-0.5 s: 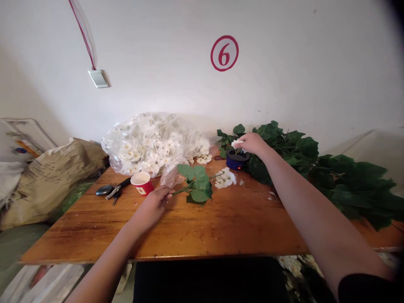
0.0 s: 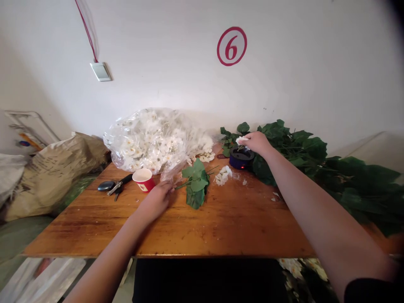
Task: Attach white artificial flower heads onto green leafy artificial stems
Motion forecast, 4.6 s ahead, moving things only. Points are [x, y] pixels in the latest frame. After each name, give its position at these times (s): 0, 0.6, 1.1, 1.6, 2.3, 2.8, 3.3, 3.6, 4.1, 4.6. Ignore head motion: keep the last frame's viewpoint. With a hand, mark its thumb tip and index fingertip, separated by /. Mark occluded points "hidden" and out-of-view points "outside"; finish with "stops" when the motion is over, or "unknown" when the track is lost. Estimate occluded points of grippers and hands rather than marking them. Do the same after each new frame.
green leafy artificial stem: [196, 183] [200, 180] [199, 186] [196, 189] [190, 195] [191, 194] [196, 196] stops
white flower head cluster: [242, 141] [241, 146] [241, 149] [234, 159] [234, 160] [234, 160] [231, 163] [230, 164] [231, 164] [228, 166]
left hand: [173, 190]/[177, 194] [198, 169]/[202, 167] [213, 178]/[211, 177] [208, 172]/[207, 182] [202, 180]/[200, 185] [204, 175]/[201, 179] [210, 179]/[207, 181] stops
right hand: [239, 143]/[242, 143] [237, 146]/[241, 151] [239, 148]/[239, 147] [233, 159]/[232, 158] [232, 161]/[233, 160] [232, 160]/[232, 159] [230, 163]/[228, 163] [229, 163]/[228, 164] [229, 163]/[229, 164] [226, 166]/[227, 166]

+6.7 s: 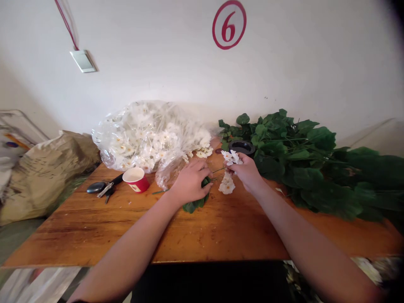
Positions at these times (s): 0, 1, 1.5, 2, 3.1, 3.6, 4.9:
white flower head cluster: [231, 158] [229, 162] [226, 164] [224, 178] [224, 178] [222, 178] [228, 166]
white flower head cluster: [204, 152] [204, 152] [204, 152] [198, 154] [197, 162] [191, 160] [238, 133]
left hand: [211, 184]/[212, 179] [206, 176]/[200, 182] [204, 173]/[204, 180] [206, 190]/[205, 182] [201, 172]/[201, 161] [196, 165]/[201, 160] [204, 175]/[203, 179]
right hand: [224, 163]/[229, 159] [225, 168]/[228, 166] [225, 163]/[226, 150] [200, 159]/[198, 158] [197, 157]/[201, 157] [186, 160]/[190, 151] [236, 131]/[237, 132]

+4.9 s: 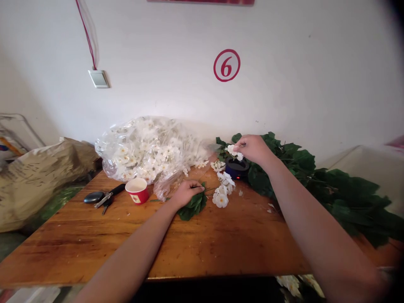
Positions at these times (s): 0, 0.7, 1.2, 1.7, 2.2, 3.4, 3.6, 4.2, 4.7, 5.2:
white flower head cluster: [226, 180] [225, 181] [225, 181] [225, 180] [220, 187] hidden hidden hidden hidden hidden
white flower head cluster: [235, 151] [233, 157] [230, 156] [220, 165] [219, 178] [220, 184] [222, 182] [219, 181] [218, 184] [220, 179]
right hand: [234, 149]/[235, 150] [233, 156]/[233, 156] [232, 154]/[232, 155] [224, 165]/[225, 165] [219, 177]/[221, 178] [216, 186]/[219, 180] [216, 186]/[219, 181] [216, 190]/[217, 183] [216, 193]/[215, 187] [219, 188]/[222, 183]

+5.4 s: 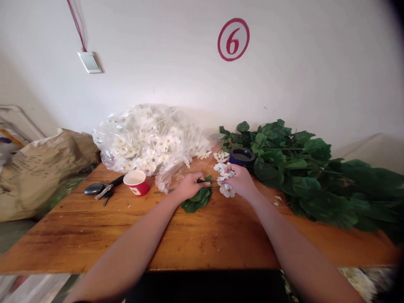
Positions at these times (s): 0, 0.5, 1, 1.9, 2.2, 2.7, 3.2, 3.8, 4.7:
green leafy artificial stem: [197, 194] [197, 194] [201, 186] [200, 172] [205, 171] [211, 160] [208, 164] [205, 171] [201, 170]
white flower head cluster: [223, 170] [223, 170] [209, 148] hidden hidden hidden hidden hidden hidden
left hand: [210, 184]/[202, 186] [210, 183]/[203, 186] [204, 167]/[201, 171] [184, 157]/[186, 162] [189, 156]/[192, 163] [174, 155]/[175, 162] [198, 166]/[203, 166] [203, 168]/[202, 168] [197, 165]/[191, 171]
right hand: [220, 180]/[225, 175] [220, 178]/[225, 174] [243, 174]/[246, 171] [198, 191]/[197, 197] [199, 192]/[200, 199] [214, 182]/[211, 186] [205, 186]/[206, 191] [199, 187]/[201, 194] [196, 189]/[199, 196]

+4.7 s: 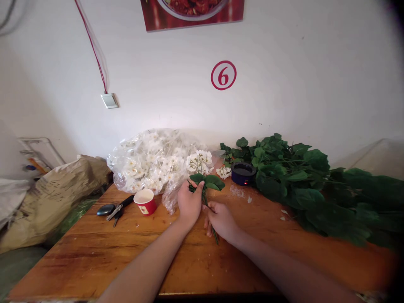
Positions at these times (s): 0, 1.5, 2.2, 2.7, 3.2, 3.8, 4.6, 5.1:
green leafy artificial stem: [205, 187] [205, 186] [203, 189] [202, 189] [202, 189] [206, 194] [208, 202] [207, 206]
white flower head cluster: [223, 173] [223, 173] [223, 173] [223, 173] [218, 173] [220, 173] [207, 184] [209, 189]
left hand: [201, 182]/[196, 188] [203, 184]/[204, 182] [204, 183]/[200, 185] [202, 187]/[198, 188] [199, 188]/[196, 189] [205, 192]/[205, 189] [207, 194]/[210, 188] [211, 197]/[212, 193]
right hand: [201, 206]/[205, 213] [204, 207]/[208, 214] [201, 211]/[207, 220] [218, 181]/[215, 180] [209, 181]/[208, 183] [236, 169]/[224, 169] [208, 191]/[209, 176] [210, 198]/[206, 181]

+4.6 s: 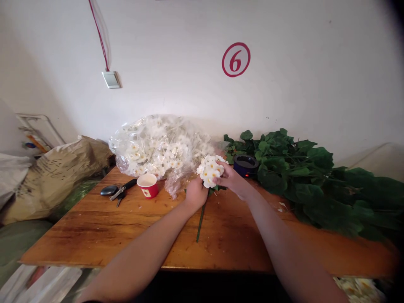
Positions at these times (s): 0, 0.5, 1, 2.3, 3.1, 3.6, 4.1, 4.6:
white flower head cluster: [210, 172] [212, 177] [211, 175] [209, 187] [239, 156] [240, 153] [242, 154] [246, 154]
left hand: [209, 182]/[212, 177] [212, 185]/[214, 182] [213, 183]/[212, 189] [210, 191]/[209, 192] [209, 184]/[210, 185] [210, 186]/[210, 190] [210, 186]/[210, 189] [211, 189]/[211, 193]
right hand: [212, 178]/[212, 165] [212, 186]/[210, 169] [214, 176]/[215, 174] [214, 188]/[206, 190] [237, 153]/[239, 153] [240, 153]/[241, 153] [242, 153]/[244, 154] [245, 151]/[248, 155]

